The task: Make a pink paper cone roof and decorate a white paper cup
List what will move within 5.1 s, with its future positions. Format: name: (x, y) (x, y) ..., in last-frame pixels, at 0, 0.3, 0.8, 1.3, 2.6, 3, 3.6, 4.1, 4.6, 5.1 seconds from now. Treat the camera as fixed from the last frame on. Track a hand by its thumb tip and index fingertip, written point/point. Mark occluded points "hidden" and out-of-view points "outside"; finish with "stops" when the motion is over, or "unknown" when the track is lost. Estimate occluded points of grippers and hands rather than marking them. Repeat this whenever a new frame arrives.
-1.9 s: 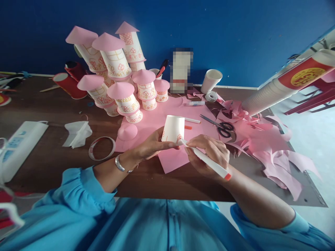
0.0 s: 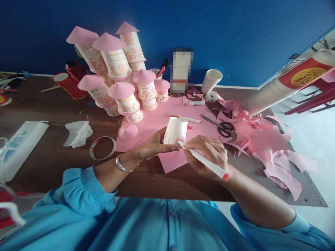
left hand: (179, 149)/(184, 134) (180, 148)/(184, 135) (178, 147)/(184, 133) (177, 146)/(182, 135) (178, 147)/(183, 134) (179, 143)/(183, 132) (175, 151)/(183, 134) (178, 147)/(184, 135) (172, 141)/(179, 129) (173, 144)/(181, 134)

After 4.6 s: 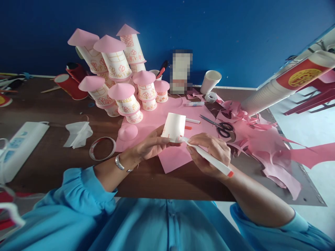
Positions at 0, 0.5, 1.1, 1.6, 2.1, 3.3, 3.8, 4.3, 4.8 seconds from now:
left hand: (172, 141)/(179, 129) (173, 144)/(181, 134) (176, 146)/(181, 137) (176, 146)/(181, 138) (177, 146)/(182, 139) (177, 149)/(183, 138) (176, 148)/(184, 134) (176, 148)/(183, 136) (176, 148)/(185, 132)

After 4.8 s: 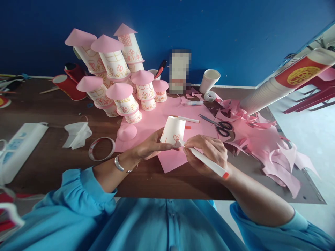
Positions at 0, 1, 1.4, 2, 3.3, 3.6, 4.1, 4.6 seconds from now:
left hand: (175, 147)/(184, 132) (174, 146)/(180, 138) (175, 146)/(183, 131) (176, 147)/(182, 134) (174, 144)/(178, 128) (176, 146)/(175, 125) (175, 139)/(179, 126) (175, 147)/(184, 131)
right hand: (186, 146)/(186, 149) (186, 146)/(185, 150) (184, 147)/(184, 151) (188, 145)/(186, 148) (184, 147)/(183, 147) (184, 148)/(183, 149) (184, 148)/(184, 147) (183, 154)/(182, 153)

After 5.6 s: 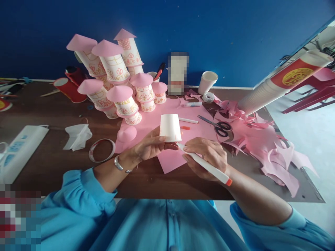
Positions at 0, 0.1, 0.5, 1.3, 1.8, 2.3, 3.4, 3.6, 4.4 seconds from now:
left hand: (167, 138)/(175, 131) (165, 136)/(175, 129) (170, 146)/(177, 136) (173, 146)/(176, 138) (172, 146)/(177, 136) (173, 147)/(179, 139) (173, 148)/(176, 135) (172, 147)/(176, 136) (174, 149)/(178, 133)

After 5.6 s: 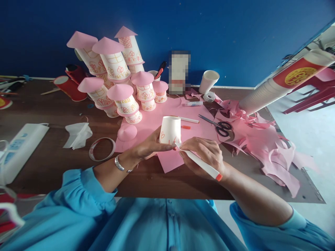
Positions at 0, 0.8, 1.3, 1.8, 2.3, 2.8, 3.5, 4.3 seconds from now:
white marker with red end: (199, 162) (205, 161) (204, 159) (202, 159) (203, 157) (204, 157) (203, 158) (204, 160)
right hand: (181, 150)/(181, 152) (185, 148)/(186, 151) stops

